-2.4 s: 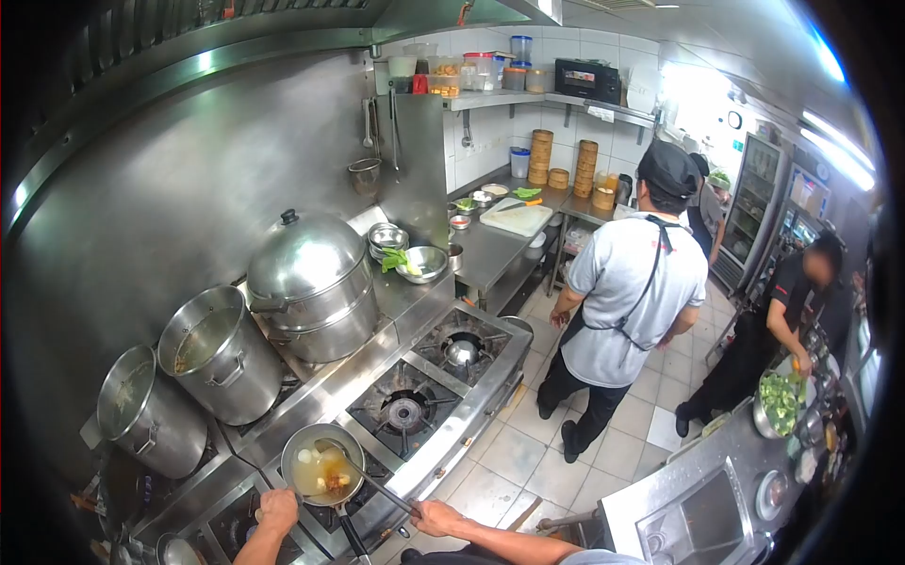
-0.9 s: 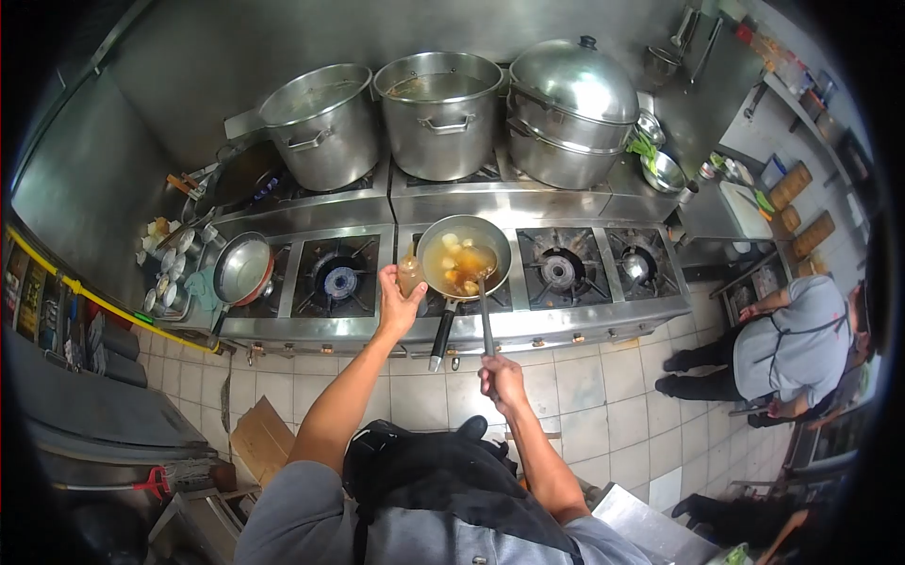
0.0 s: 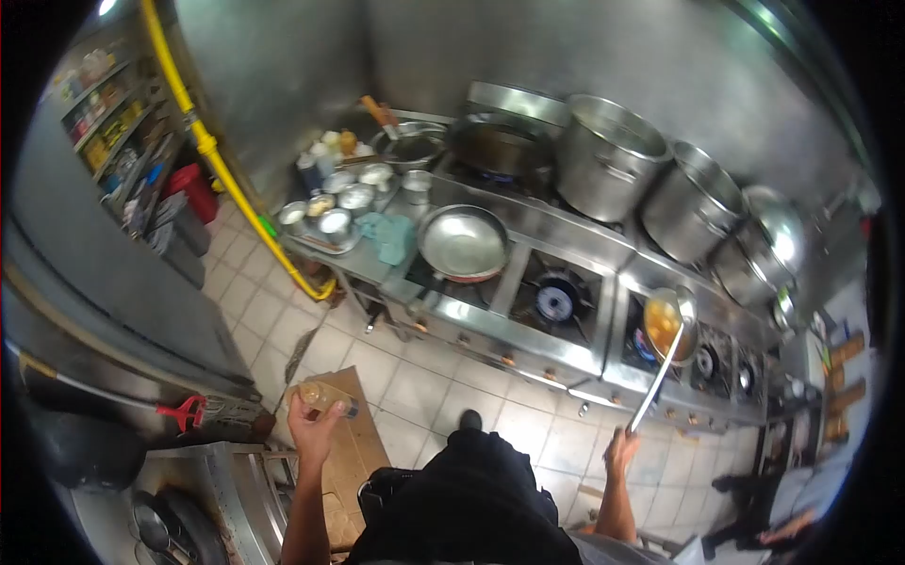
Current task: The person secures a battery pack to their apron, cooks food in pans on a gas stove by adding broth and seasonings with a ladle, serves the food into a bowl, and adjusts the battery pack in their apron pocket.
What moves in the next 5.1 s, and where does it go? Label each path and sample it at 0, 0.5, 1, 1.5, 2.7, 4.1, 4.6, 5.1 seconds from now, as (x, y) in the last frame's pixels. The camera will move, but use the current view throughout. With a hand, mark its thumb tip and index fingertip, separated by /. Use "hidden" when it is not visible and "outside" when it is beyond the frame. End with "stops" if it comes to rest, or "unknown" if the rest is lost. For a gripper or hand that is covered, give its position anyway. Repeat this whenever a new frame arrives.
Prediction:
long metal ladle with wooden grip: (665, 364) (422, 196) (399, 198) stops
small squeeze bottle of tan seasoning: (322, 398) (259, 283) (284, 173) (300, 186) stops
left hand: (342, 401)/(319, 380) (272, 278)/(255, 270) (289, 174)/(281, 161) (302, 193)/(296, 179) (212, 329)/(210, 324) (200, 312)/(196, 304) (216, 326)/(224, 315) (203, 314)/(210, 309)
right hand: (622, 423)/(618, 434) (415, 246)/(424, 251) (380, 231)/(389, 236) (298, 276)/(303, 277) (335, 371)/(344, 373) (210, 314)/(229, 316) (213, 326)/(236, 328) (208, 331)/(225, 316)

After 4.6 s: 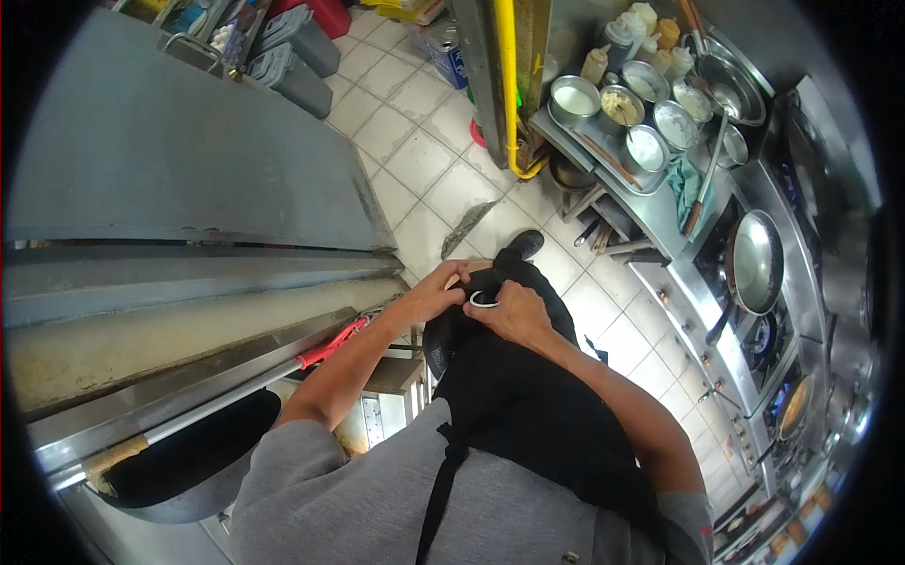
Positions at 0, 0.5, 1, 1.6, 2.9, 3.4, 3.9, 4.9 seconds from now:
left hand: (460, 291)/(472, 268) (452, 287)/(461, 272) (469, 275)/(460, 275) (486, 310)/(501, 276) (500, 326)/(490, 258) (496, 327)/(486, 267) (502, 321)/(490, 265) (502, 329)/(487, 272)
right hand: (467, 306)/(500, 302) (473, 333)/(502, 300) (515, 306)/(517, 296) (518, 285)/(518, 272) (522, 282)/(533, 288) (522, 283)/(538, 282) (533, 311)/(526, 309) (531, 327)/(526, 327)

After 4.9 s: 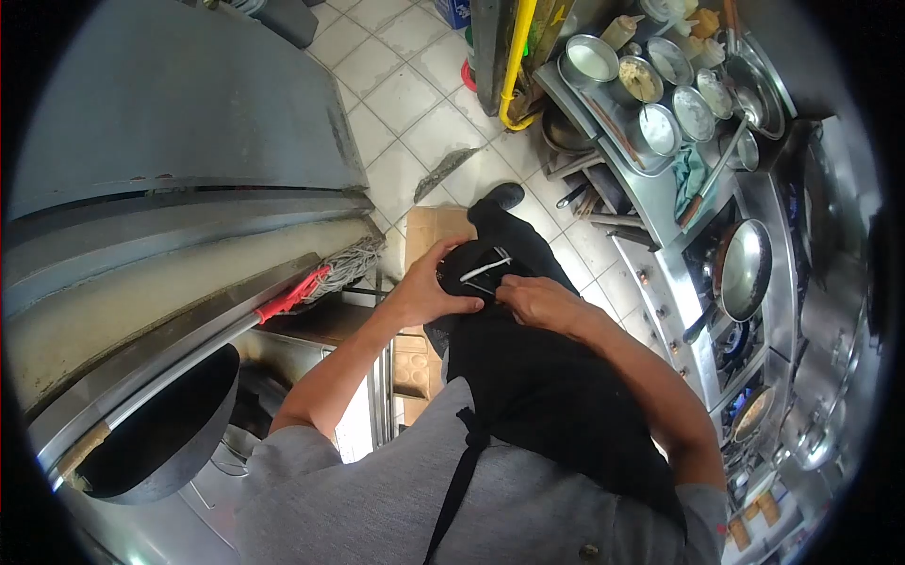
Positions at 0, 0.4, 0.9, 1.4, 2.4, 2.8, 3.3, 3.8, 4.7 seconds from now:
left hand: (480, 305)/(469, 237) (480, 298)/(467, 231) (431, 270)/(439, 258) (475, 268)/(448, 246) (430, 285)/(429, 264) (410, 284)/(402, 268) (422, 288)/(414, 272) (432, 249)/(427, 237) (457, 285)/(485, 230)
right hand: (511, 304)/(505, 302) (532, 269)/(534, 265) (526, 269)/(536, 263) (524, 263)/(531, 255) (556, 258)/(554, 249) (505, 258)/(507, 226) (493, 260)/(495, 243) (505, 268)/(508, 264) (514, 266)/(520, 252)

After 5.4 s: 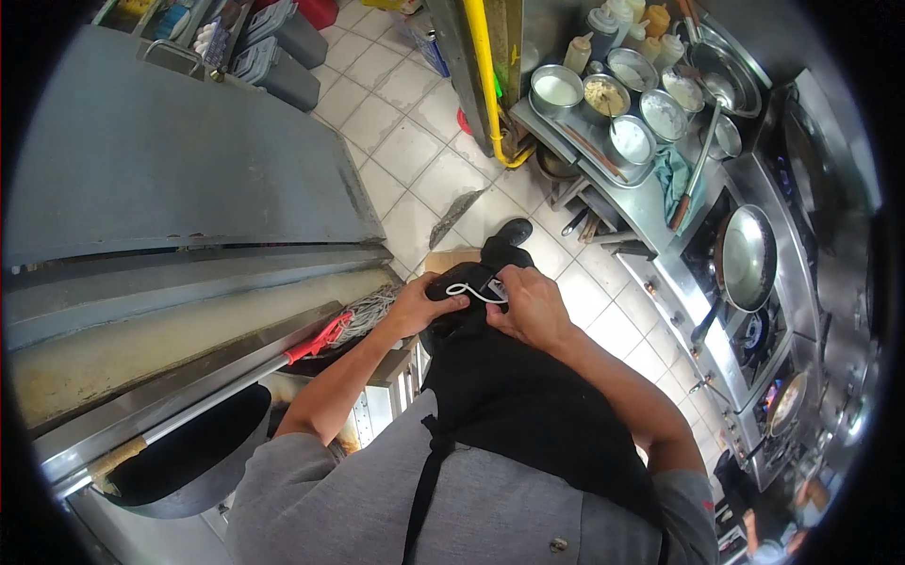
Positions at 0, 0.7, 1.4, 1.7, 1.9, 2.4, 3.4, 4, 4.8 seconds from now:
left hand: (467, 303)/(452, 277) (458, 273)/(453, 264) (451, 275)/(449, 270) (444, 277)/(443, 267) (466, 274)/(463, 267) (463, 285)/(461, 280) (444, 331)/(434, 311) (423, 327)/(417, 322) (424, 358)/(439, 333)
right hand: (496, 302)/(505, 278) (508, 300)/(529, 271) (491, 317)/(466, 299) (478, 317)/(464, 303) (484, 322)/(477, 310) (497, 307)/(483, 289) (504, 305)/(504, 290) (474, 318)/(473, 297) (547, 306)/(554, 306)

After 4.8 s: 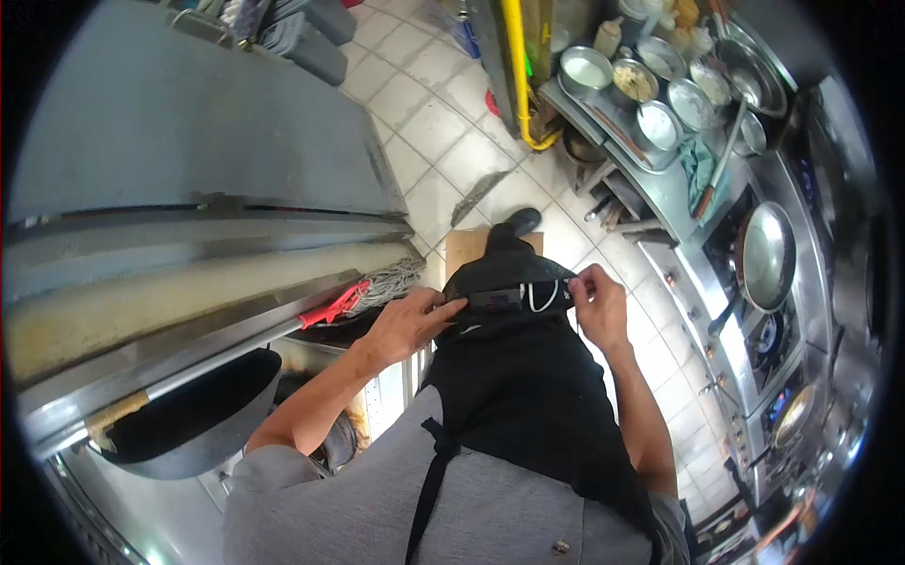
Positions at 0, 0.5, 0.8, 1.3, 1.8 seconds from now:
left hand: (442, 322)/(459, 297) (436, 258)/(447, 250) (412, 242)/(413, 229) (384, 215)/(386, 210) (382, 276)/(368, 269)
right hand: (569, 278)/(576, 280) (505, 244)/(504, 230) (466, 233)/(472, 225) (403, 221)/(411, 215) (387, 244)/(401, 236)

